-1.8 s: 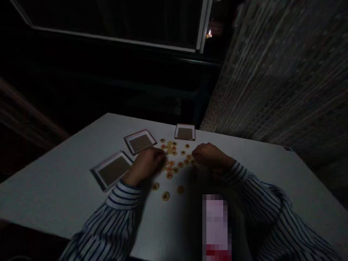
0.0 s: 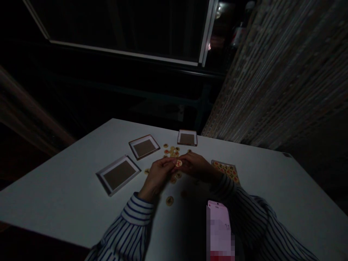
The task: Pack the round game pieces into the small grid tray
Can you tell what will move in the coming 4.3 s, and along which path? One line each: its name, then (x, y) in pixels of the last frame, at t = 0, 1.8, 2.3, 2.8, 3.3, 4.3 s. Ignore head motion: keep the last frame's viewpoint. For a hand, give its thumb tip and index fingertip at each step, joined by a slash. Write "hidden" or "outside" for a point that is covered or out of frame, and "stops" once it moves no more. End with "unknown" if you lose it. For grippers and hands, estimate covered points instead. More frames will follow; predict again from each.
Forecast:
round wooden game piece with red character: (179, 164) (215, 163) hidden hidden hidden hidden
right hand: (179, 170)/(178, 162) (225, 166)/(222, 162) (225, 167)/(221, 163) (225, 166)/(221, 164) (225, 167)/(220, 164) (226, 165)/(222, 161)

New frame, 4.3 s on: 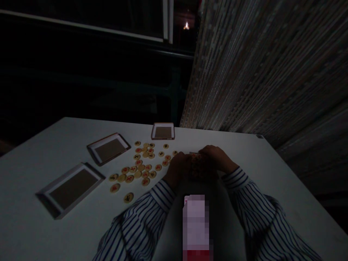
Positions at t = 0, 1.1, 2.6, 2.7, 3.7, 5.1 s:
round wooden game piece: hidden hidden (137, 180) (143, 180) (189, 159) hidden
left hand: (192, 159)/(195, 160) (118, 189)/(120, 183) (132, 184)/(139, 179) (139, 182)/(145, 177) (187, 160)/(188, 156) (193, 155)/(196, 154)
right hand: (203, 157)/(199, 153) (144, 179)/(146, 177) (137, 184)/(141, 179) (143, 182)/(148, 179) (189, 165)/(185, 159) (209, 156)/(207, 157)

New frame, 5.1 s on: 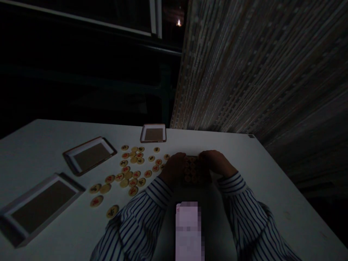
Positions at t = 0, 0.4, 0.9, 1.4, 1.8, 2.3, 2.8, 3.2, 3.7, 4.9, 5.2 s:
left hand: (185, 159)/(188, 158) (186, 159)/(188, 157) (186, 159)/(188, 159) (186, 159)/(188, 158) (187, 158)/(189, 159) (187, 158)/(189, 160) (187, 158)/(189, 161) (184, 159)/(185, 155) (167, 143)/(169, 137) (85, 185)/(93, 178) (81, 189)/(92, 180)
right hand: (202, 159)/(201, 160) (201, 160)/(200, 159) (201, 160)/(199, 159) (202, 161)/(199, 160) (200, 161)/(198, 159) (200, 161)/(198, 160) (200, 161)/(198, 160) (206, 150)/(204, 151) (215, 144)/(211, 143) (158, 171)/(160, 169) (140, 177)/(142, 174)

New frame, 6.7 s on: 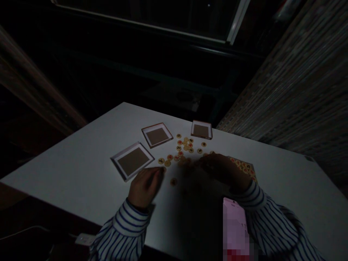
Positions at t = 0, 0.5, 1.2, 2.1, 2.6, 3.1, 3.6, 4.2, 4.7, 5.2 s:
round wooden game piece with red character: (190, 145) (190, 145) (190, 145) (191, 144) (207, 139) (234, 144) (252, 152) (260, 151) stops
left hand: (159, 174)/(162, 170) (159, 173)/(160, 170) (178, 148)/(179, 146) (185, 140)/(188, 139) (210, 140)/(209, 139) (245, 146)/(238, 144) (261, 154)/(258, 153) (268, 150)/(263, 148) (271, 152)/(264, 147) (269, 151)/(265, 150)
right hand: (204, 166)/(200, 165) (212, 172)/(206, 166) (200, 148)/(198, 148) (193, 145)/(191, 144) (210, 143)/(207, 138) (259, 150)/(250, 142) (263, 158)/(255, 151) (272, 156)/(265, 148) (272, 153)/(264, 151) (270, 159)/(265, 148)

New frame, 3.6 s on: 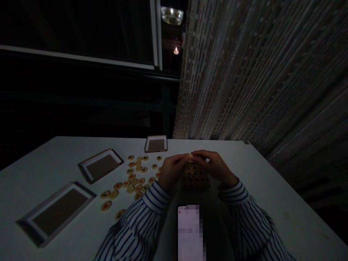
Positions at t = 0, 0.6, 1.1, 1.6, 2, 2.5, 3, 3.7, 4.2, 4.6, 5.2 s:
round wooden game piece with red character: (190, 156) (199, 152) (199, 150) (199, 152) (201, 156) hidden hidden hidden hidden hidden hidden
left hand: (191, 157)/(192, 156) (199, 151)/(198, 150) (200, 152)/(198, 149) (199, 152)/(199, 152) (191, 153)/(191, 151) (184, 158)/(184, 155) (183, 157)/(182, 154) (184, 161)/(184, 158) (186, 162)/(186, 160) stops
right hand: (194, 160)/(190, 155) (203, 155)/(199, 149) (202, 153)/(199, 152) (202, 158)/(197, 149) (203, 159)/(199, 157) (205, 166)/(202, 164) (205, 166)/(201, 164) (206, 166)/(202, 165) (205, 165)/(200, 164) (206, 165)/(201, 164) (211, 170)/(207, 167)

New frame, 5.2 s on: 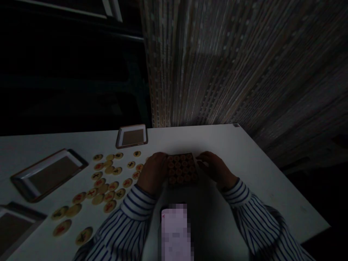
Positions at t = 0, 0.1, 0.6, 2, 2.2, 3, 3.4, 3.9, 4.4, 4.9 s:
left hand: (168, 160)/(169, 156) (167, 166)/(169, 160) (167, 179)/(167, 169) (170, 181)/(169, 171) stops
right hand: (199, 162)/(195, 159) (199, 162)/(195, 158) (195, 164)/(192, 160) (196, 170)/(193, 166) (196, 171)/(194, 166) (198, 171)/(196, 166) (196, 161)/(194, 156) (193, 158)/(189, 154) stops

